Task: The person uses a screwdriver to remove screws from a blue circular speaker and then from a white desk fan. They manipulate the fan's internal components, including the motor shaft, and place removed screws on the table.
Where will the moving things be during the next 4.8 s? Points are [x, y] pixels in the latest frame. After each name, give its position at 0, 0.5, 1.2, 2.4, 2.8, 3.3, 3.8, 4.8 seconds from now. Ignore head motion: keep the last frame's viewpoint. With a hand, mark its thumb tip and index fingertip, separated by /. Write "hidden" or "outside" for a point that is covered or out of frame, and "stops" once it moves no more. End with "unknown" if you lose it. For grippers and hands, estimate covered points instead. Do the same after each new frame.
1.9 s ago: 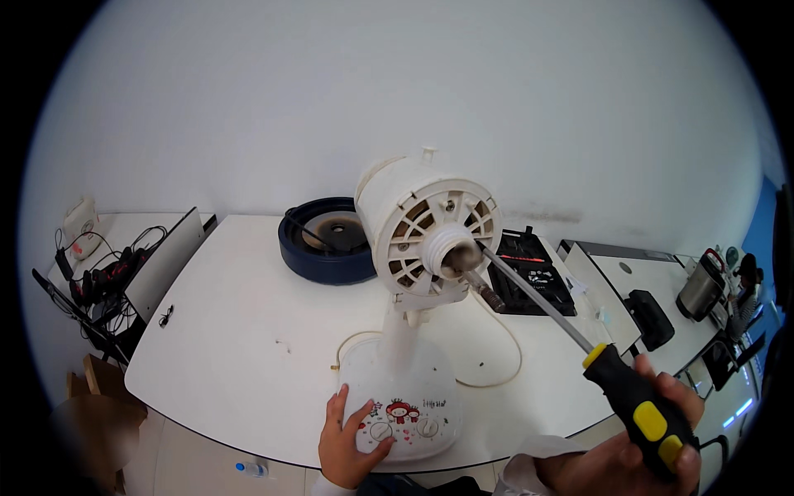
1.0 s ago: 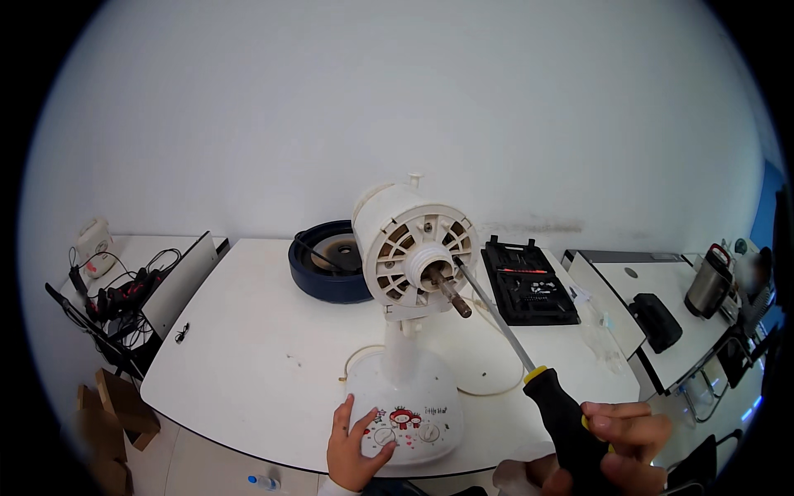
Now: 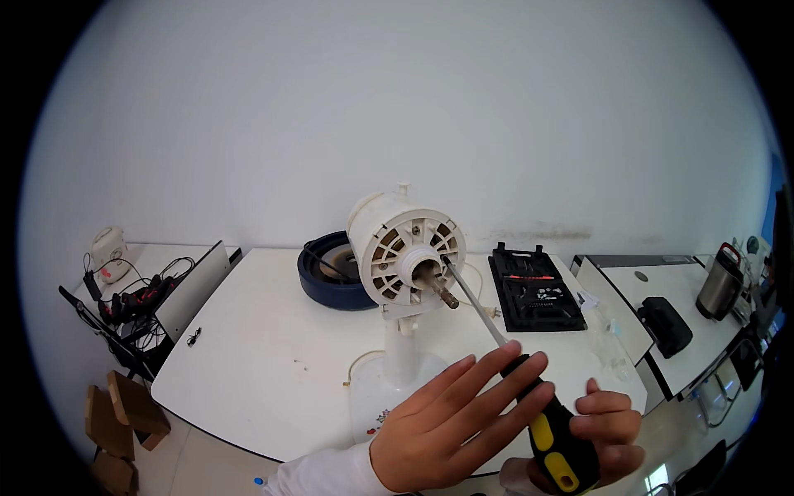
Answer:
black and yellow screwdriver: [516, 363] [541, 338] [558, 339] [574, 329] [574, 318] [573, 329] stops
left hand: [501, 408]/[537, 378] [544, 384]/[575, 368] [568, 377]/[592, 346] [580, 365]/[603, 325] [579, 357]/[600, 311] [601, 369]/[600, 307] [610, 373]/[601, 303] [606, 374]/[586, 297]
right hand: [508, 482]/[595, 446] [572, 446]/[637, 394] [633, 446]/[665, 392] [673, 371]/[669, 308] [645, 387]/[696, 337] [640, 408]/[675, 348] [639, 406]/[688, 363] [615, 411]/[698, 372]

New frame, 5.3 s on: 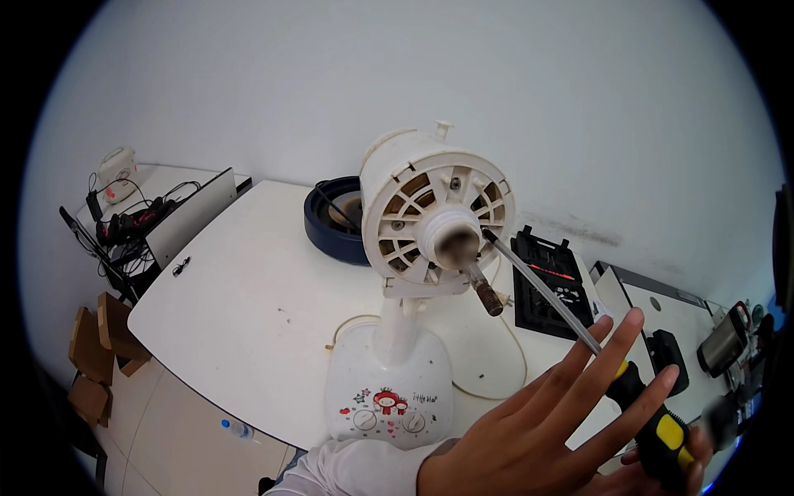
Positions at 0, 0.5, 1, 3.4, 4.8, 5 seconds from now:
black and yellow screwdriver: [618, 373] [629, 364] [613, 360] [620, 374] [626, 388] [627, 385]
left hand: [633, 447]/[663, 354] [635, 441]/[669, 363] [618, 429]/[651, 355] [621, 436]/[682, 372] [634, 450]/[679, 374] [624, 444]/[661, 365]
right hand: [651, 493]/[700, 465] [678, 471]/[726, 427] [685, 404]/[724, 380] [664, 494]/[703, 465] unknown

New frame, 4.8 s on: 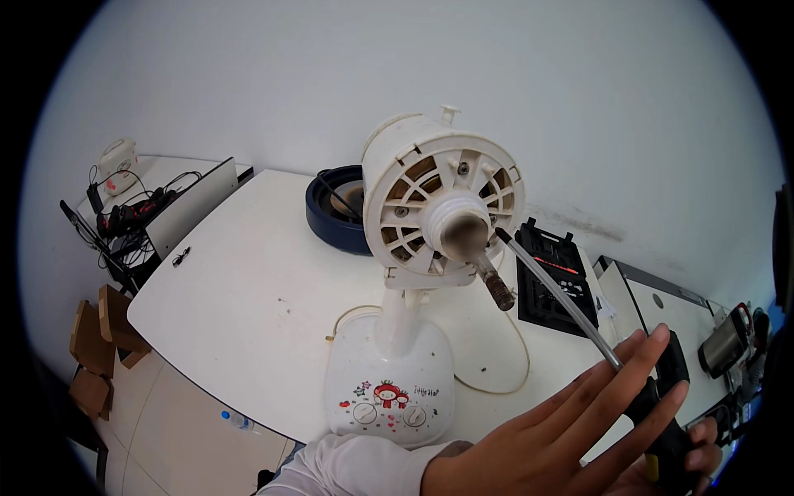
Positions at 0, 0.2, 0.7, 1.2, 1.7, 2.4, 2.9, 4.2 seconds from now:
black and yellow screwdriver: [631, 387] [633, 384] [633, 379] [631, 381] [610, 393] [599, 394] [604, 390] [596, 396]
left hand: [638, 453]/[688, 375] [628, 446]/[669, 365] [622, 438]/[666, 364] [622, 442]/[667, 366] [617, 457]/[664, 352] [609, 437]/[679, 375] [612, 458]/[663, 356] [585, 424]/[650, 391]

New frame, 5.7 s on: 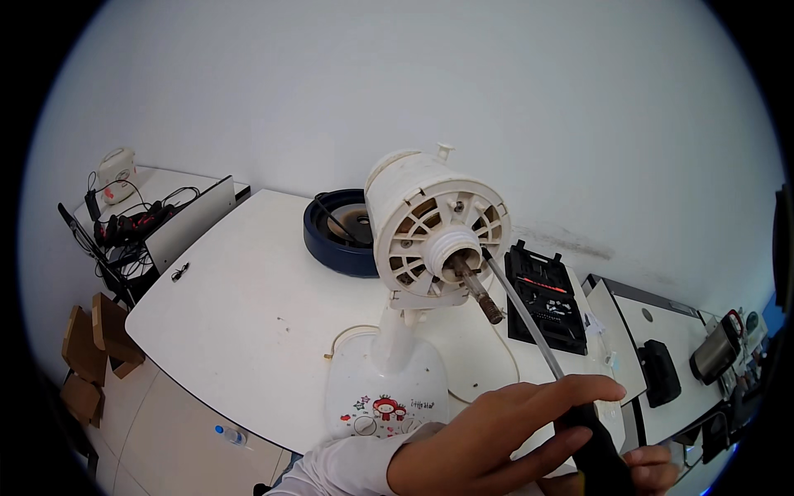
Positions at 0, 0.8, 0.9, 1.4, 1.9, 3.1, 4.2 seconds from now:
black and yellow screwdriver: [572, 407] [566, 404] [570, 403] [584, 403] [575, 402] [602, 372] [610, 367]
left hand: [571, 432]/[607, 384] [576, 432]/[609, 394] [570, 433]/[604, 396] [580, 446]/[617, 406] [586, 445]/[617, 393] [458, 277]/[514, 246] [460, 274]/[512, 245]
right hand: outside outside outside outside outside [651, 435]/[705, 415] [659, 451]/[708, 407]

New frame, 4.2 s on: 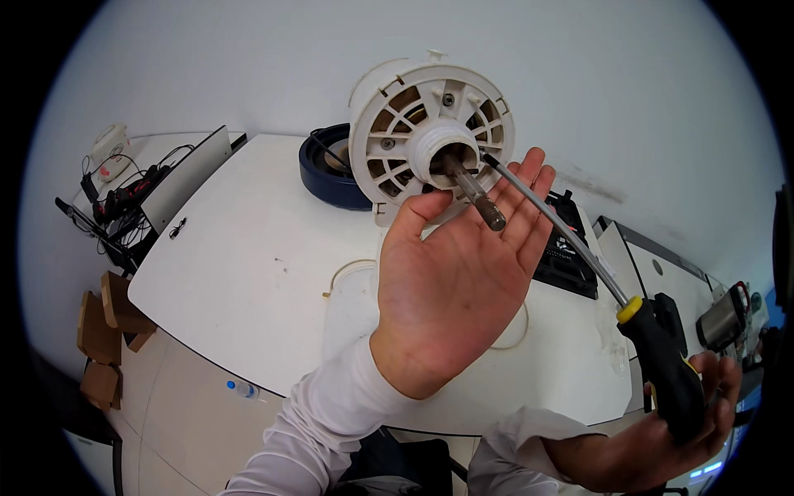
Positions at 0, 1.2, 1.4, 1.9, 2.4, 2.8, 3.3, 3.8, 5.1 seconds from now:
black and yellow screwdriver: [631, 311] [626, 310] [628, 309] [643, 338] [647, 334] [655, 340] [661, 342] [698, 327] [702, 414]
small metal screw: [483, 156] [480, 157] [478, 159] [483, 192] [509, 213] [535, 225] [551, 221] hidden [490, 293]
right hand: [679, 424]/[732, 379] [642, 410]/[687, 395] [650, 407]/[691, 395] [668, 423]/[702, 405] [686, 415]/[719, 386] [690, 417]/[724, 389] [694, 417]/[726, 391] [717, 401]/[734, 380] unknown

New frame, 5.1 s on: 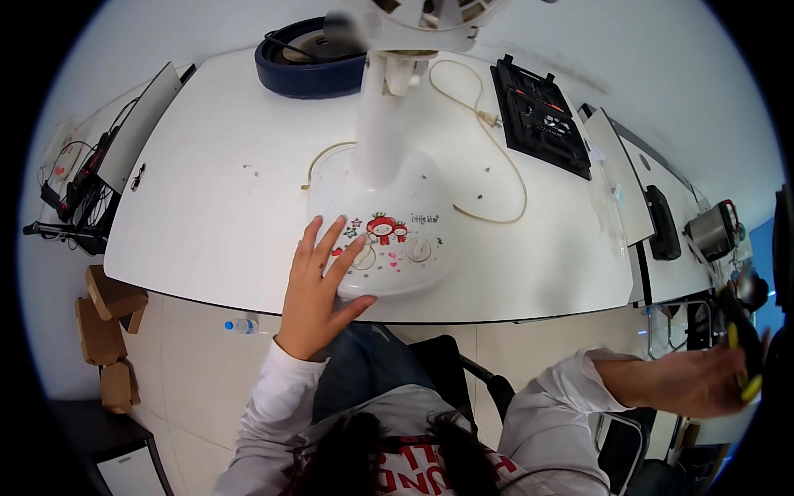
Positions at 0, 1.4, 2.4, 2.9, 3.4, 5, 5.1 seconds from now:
black and yellow screwdriver: [728, 304] [545, 244] [505, 242] [418, 294] [389, 297] [509, 210] [508, 210]
small metal screw: [479, 196] [510, 213] [475, 218] [396, 267] [362, 290] hidden hidden
left hand: [371, 299]/[366, 241] [370, 302]/[359, 248] [372, 302]/[359, 247] [352, 296]/[348, 270] [358, 302]/[354, 290] [313, 42]/[311, 39] [317, 41]/[314, 39]
right hand: [739, 343]/[749, 346] [508, 216]/[515, 204] [480, 228]/[477, 206] [405, 287]/[390, 272] [373, 301]/[348, 283] [553, 216]/[567, 213] [554, 218]/[568, 213]

